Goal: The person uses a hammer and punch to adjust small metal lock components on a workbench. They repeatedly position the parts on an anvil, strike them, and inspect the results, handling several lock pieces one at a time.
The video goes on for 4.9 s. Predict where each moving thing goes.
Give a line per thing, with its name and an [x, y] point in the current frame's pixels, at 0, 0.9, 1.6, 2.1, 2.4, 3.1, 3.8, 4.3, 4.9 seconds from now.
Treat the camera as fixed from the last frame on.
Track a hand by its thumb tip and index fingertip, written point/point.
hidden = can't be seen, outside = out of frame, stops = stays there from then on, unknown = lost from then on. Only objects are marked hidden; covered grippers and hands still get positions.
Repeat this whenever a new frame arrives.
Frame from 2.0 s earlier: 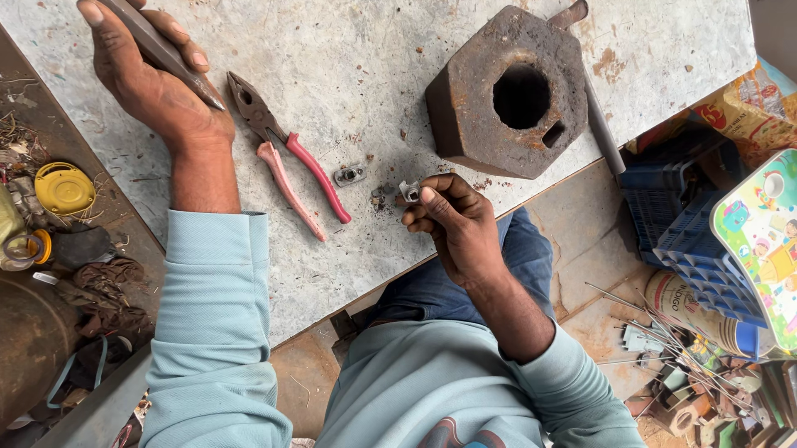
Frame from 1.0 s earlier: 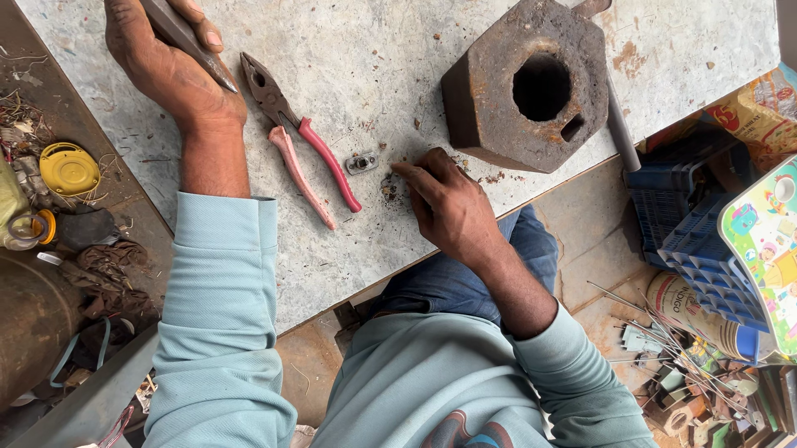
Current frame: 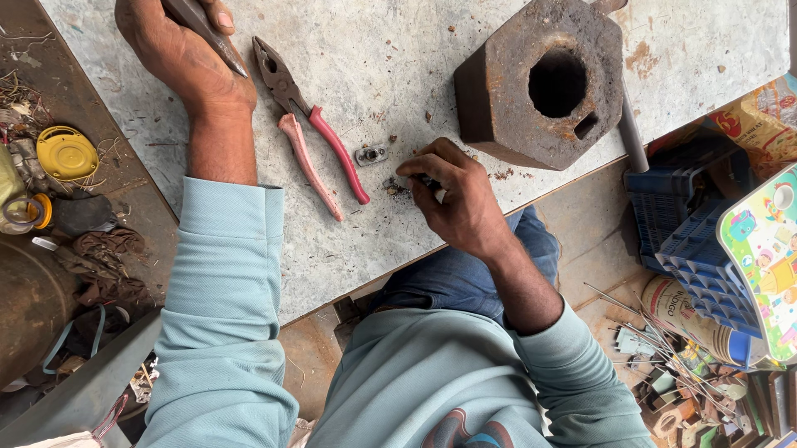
rusty steel punch: [197, 19] [195, 24] [193, 20] outside outside outside outside outside outside
small bent metal lock piece: [431, 184] [437, 171] hidden hidden hidden outside stops
left hand: outside outside/[180, 6] outside outside outside outside outside outside outside
right hand: [410, 183]/[401, 172] [413, 175]/[420, 165] [392, 196]/[388, 178] outside outside outside [406, 172]/[409, 150] [417, 209]/[405, 176] [413, 188]/[395, 137]

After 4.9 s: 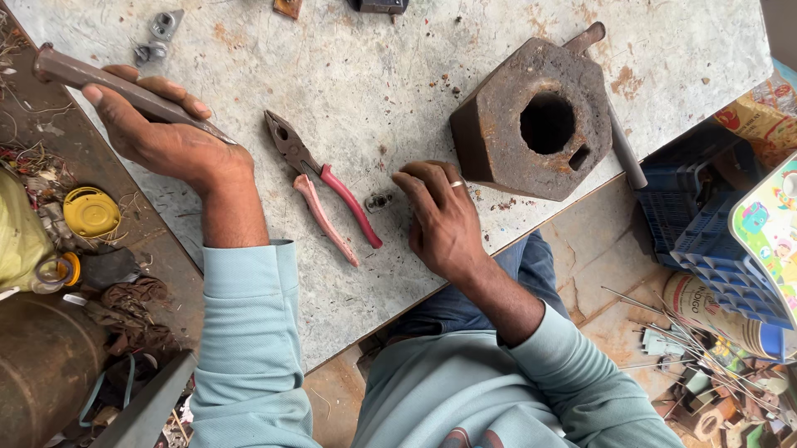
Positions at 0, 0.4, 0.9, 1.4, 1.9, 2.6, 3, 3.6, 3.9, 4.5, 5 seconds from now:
rusty steel punch: [137, 97] [129, 98] [122, 90] [104, 64] [82, 63] [82, 61] [42, 58] [385, 126] [620, 131] [657, 123] [621, 120]
oval silver lock piece: [379, 200] [379, 200] [393, 206] [530, 196] [540, 174] [534, 173] [560, 168] [576, 172] [580, 171] [580, 176] [575, 176]
left hand: [82, 98]/[123, 66] [78, 96]/[115, 66] [61, 85]/[107, 61] [40, 58]/[94, 41] [20, 58]/[70, 41] [16, 49]/[53, 27] outside/[10, 22] [390, 126]/[370, 86] [649, 171]/[587, 120] [672, 150]/[647, 113] [636, 145]/[618, 110]
right hand: [421, 215]/[394, 175] [393, 198]/[371, 157] [398, 219]/[387, 192] [546, 199]/[543, 169] [542, 175]/[544, 165] [505, 190]/[543, 167] [525, 185]/[561, 154] [537, 186]/[565, 156] [541, 187]/[568, 159] [537, 187]/[564, 163] [532, 188]/[556, 161]

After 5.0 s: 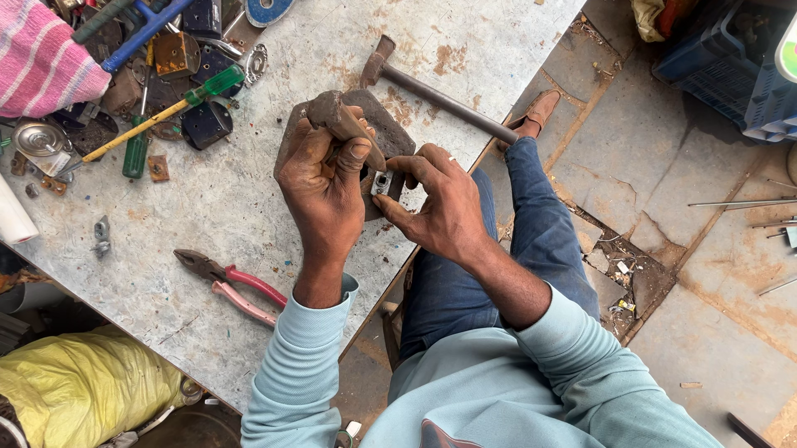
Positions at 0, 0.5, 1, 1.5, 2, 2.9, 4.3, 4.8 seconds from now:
rusty steel punch: [350, 131] [349, 128] [362, 127] [363, 129] [358, 137] [367, 133] [229, 221] [273, 218]
small metal claw hammer: [437, 97] [437, 97] [437, 97] [425, 91] [442, 71] [774, 102] [437, 78] [442, 77]
left hand: [371, 144]/[360, 116] [369, 144]/[360, 120] [392, 142]/[371, 121] [393, 145]/[369, 130] [387, 147]/[367, 132] [389, 147]/[364, 120] [213, 224]/[233, 199] [252, 215]/[283, 204]
right hand: [382, 202]/[391, 165] [383, 200]/[392, 162] [382, 200]/[393, 163] [442, 115]/[452, 83] [464, 94]/[465, 92] [646, 90]/[635, 56] [459, 110]/[457, 79] [433, 93]/[420, 81]

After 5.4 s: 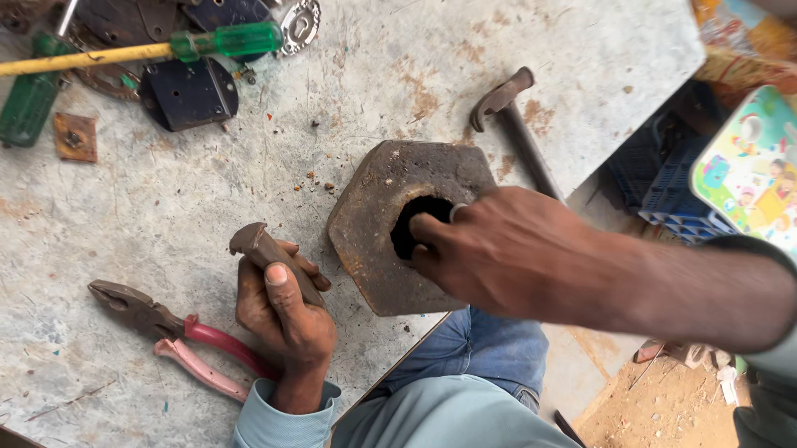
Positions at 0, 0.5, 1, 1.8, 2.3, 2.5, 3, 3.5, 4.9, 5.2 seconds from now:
rusty steel punch: [279, 265] [290, 277] [294, 267] [296, 261] [297, 259] [299, 258] [299, 257] [300, 257] [291, 270] [294, 273]
left hand: [271, 269]/[289, 244] [280, 281]/[304, 255] [284, 272]/[308, 252] [287, 273]/[318, 252] [291, 269]/[319, 249] [293, 269]/[320, 248] [294, 269]/[320, 248] [294, 267]/[320, 246] [283, 276]/[304, 253] [288, 281]/[308, 256]
right hand: [463, 262]/[448, 256] [451, 278]/[452, 260] [459, 256]/[468, 248] [467, 255]/[481, 246] [463, 250]/[483, 245] [459, 249]/[483, 243] [462, 249]/[485, 243] [462, 247]/[481, 245] [482, 325]/[464, 314] [489, 328]/[466, 309]

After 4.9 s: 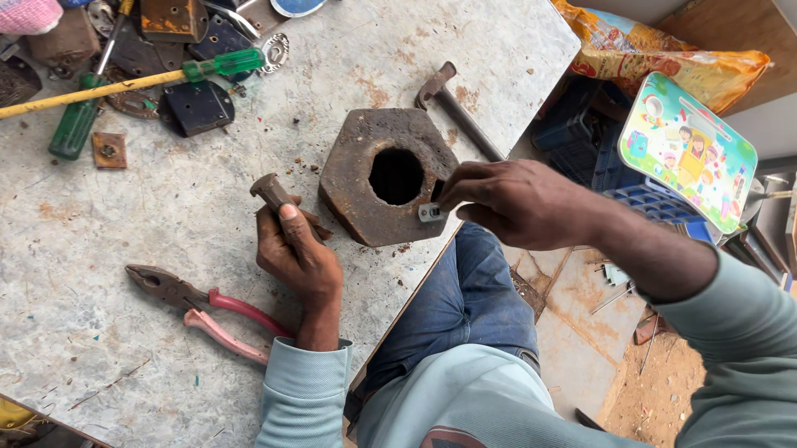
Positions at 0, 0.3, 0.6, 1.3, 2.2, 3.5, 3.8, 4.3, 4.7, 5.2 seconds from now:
rusty steel punch: [290, 209] [293, 209] [295, 214] [301, 217] [299, 214] [435, 276] [410, 286] [393, 278] [442, 222] [471, 138]
oval silver lock piece: [432, 213] [443, 214] [455, 208] [484, 203] [455, 188] [462, 170] [446, 168] [433, 182] [435, 190] [428, 190]
left hand: [285, 206]/[298, 200] [290, 208]/[302, 201] [291, 210]/[301, 200] [298, 206]/[299, 204] [301, 207]/[299, 203] [466, 292]/[405, 251] [431, 296]/[388, 260] [415, 292]/[367, 256] [468, 239]/[429, 202] [497, 150]/[469, 130]
right hand: [458, 215]/[442, 214] [465, 221]/[443, 206] [459, 224]/[444, 195] [474, 223]/[479, 187] [444, 214]/[454, 169] [465, 169]/[455, 157] [459, 154]/[443, 146] [429, 208]/[440, 189] [429, 211]/[434, 174] [425, 210]/[434, 175]

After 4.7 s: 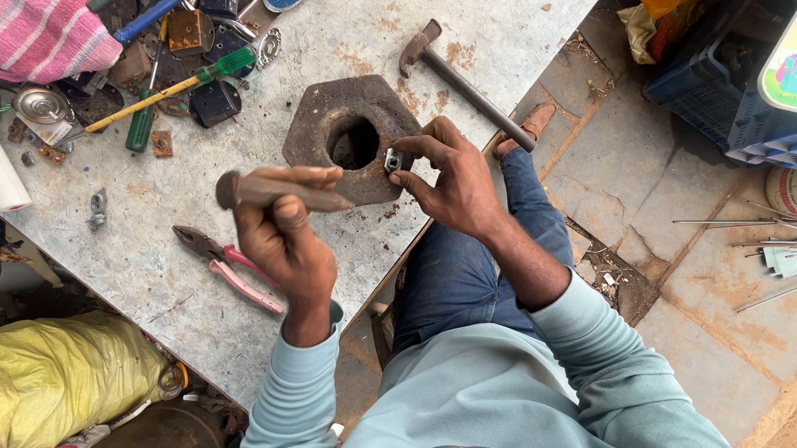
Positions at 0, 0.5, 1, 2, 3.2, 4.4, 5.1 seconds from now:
rusty steel punch: [284, 194] [354, 112] [355, 109] [366, 107] [380, 101] [366, 106] [373, 103]
small metal claw hammer: [467, 91] [467, 91] [467, 91] [460, 80] outside [502, 23] [521, 1]
left hand: [288, 208]/[296, 178] [373, 120]/[371, 102] [371, 119]/[368, 94] [388, 120]/[384, 105] [404, 128]/[394, 118] [391, 128]/[389, 112] [396, 122]/[388, 104]
right hand: [391, 181]/[395, 145] [390, 181]/[402, 145] [390, 181]/[402, 144] [461, 102]/[478, 81] outside [544, 84]/[542, 10] [540, 78]/[541, 7]

